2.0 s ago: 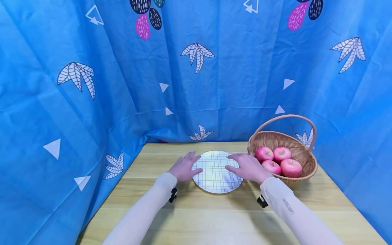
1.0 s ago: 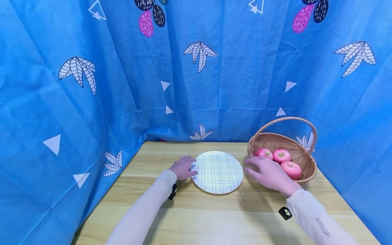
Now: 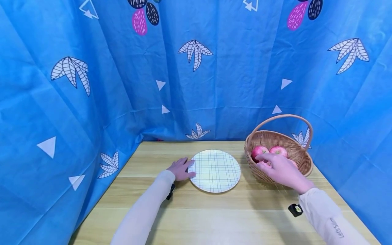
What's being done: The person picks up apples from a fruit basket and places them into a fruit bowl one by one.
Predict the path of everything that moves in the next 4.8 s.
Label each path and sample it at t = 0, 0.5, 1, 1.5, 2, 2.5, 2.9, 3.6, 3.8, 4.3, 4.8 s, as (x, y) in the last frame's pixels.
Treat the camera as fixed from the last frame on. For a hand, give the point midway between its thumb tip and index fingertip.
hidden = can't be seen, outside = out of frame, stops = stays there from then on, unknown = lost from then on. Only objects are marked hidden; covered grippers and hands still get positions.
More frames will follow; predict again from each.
right hand: (254, 163) (258, 159) (266, 150) (270, 143) (269, 138) (269, 138) (267, 136) (268, 138) (270, 138) (272, 143) (272, 146)

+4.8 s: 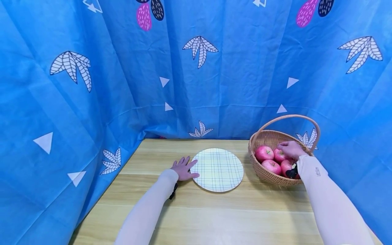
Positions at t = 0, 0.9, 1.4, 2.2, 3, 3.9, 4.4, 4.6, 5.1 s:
right hand: (276, 146) (278, 149) (278, 151) (274, 157) stops

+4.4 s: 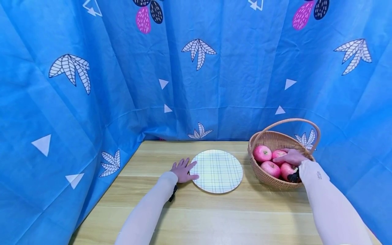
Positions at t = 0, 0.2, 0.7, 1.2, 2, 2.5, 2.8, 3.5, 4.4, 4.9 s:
red apple: (279, 157) (279, 157) (280, 157) (281, 155) (281, 153) (283, 152) (285, 150) (288, 148) stops
right hand: (273, 157) (273, 157) (273, 157) (274, 154) (275, 151) (277, 149) (279, 147) (282, 145) stops

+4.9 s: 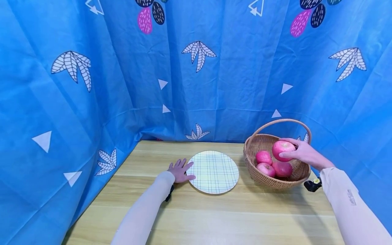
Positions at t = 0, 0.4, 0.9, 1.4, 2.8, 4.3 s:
red apple: (284, 150) (279, 151) (271, 152) (260, 153) (227, 150) (210, 157)
right hand: (279, 147) (275, 148) (265, 149) (254, 151) (220, 148) (204, 154)

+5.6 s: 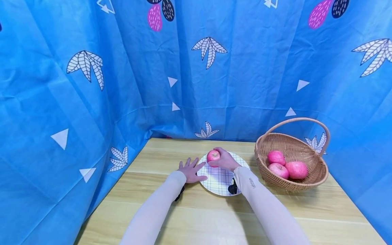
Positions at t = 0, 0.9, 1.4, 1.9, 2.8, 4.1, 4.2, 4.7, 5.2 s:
right hand: (208, 156) (207, 156) (208, 156) (211, 155) (220, 157) (248, 158) (250, 157) (261, 152) (268, 150)

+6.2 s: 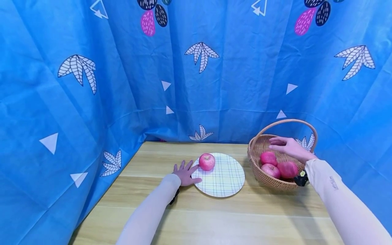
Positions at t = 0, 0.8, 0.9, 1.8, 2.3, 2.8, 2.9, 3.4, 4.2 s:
right hand: (268, 144) (267, 142) (267, 143) (268, 148) (271, 149) (268, 153) (267, 154) (264, 156) (260, 159)

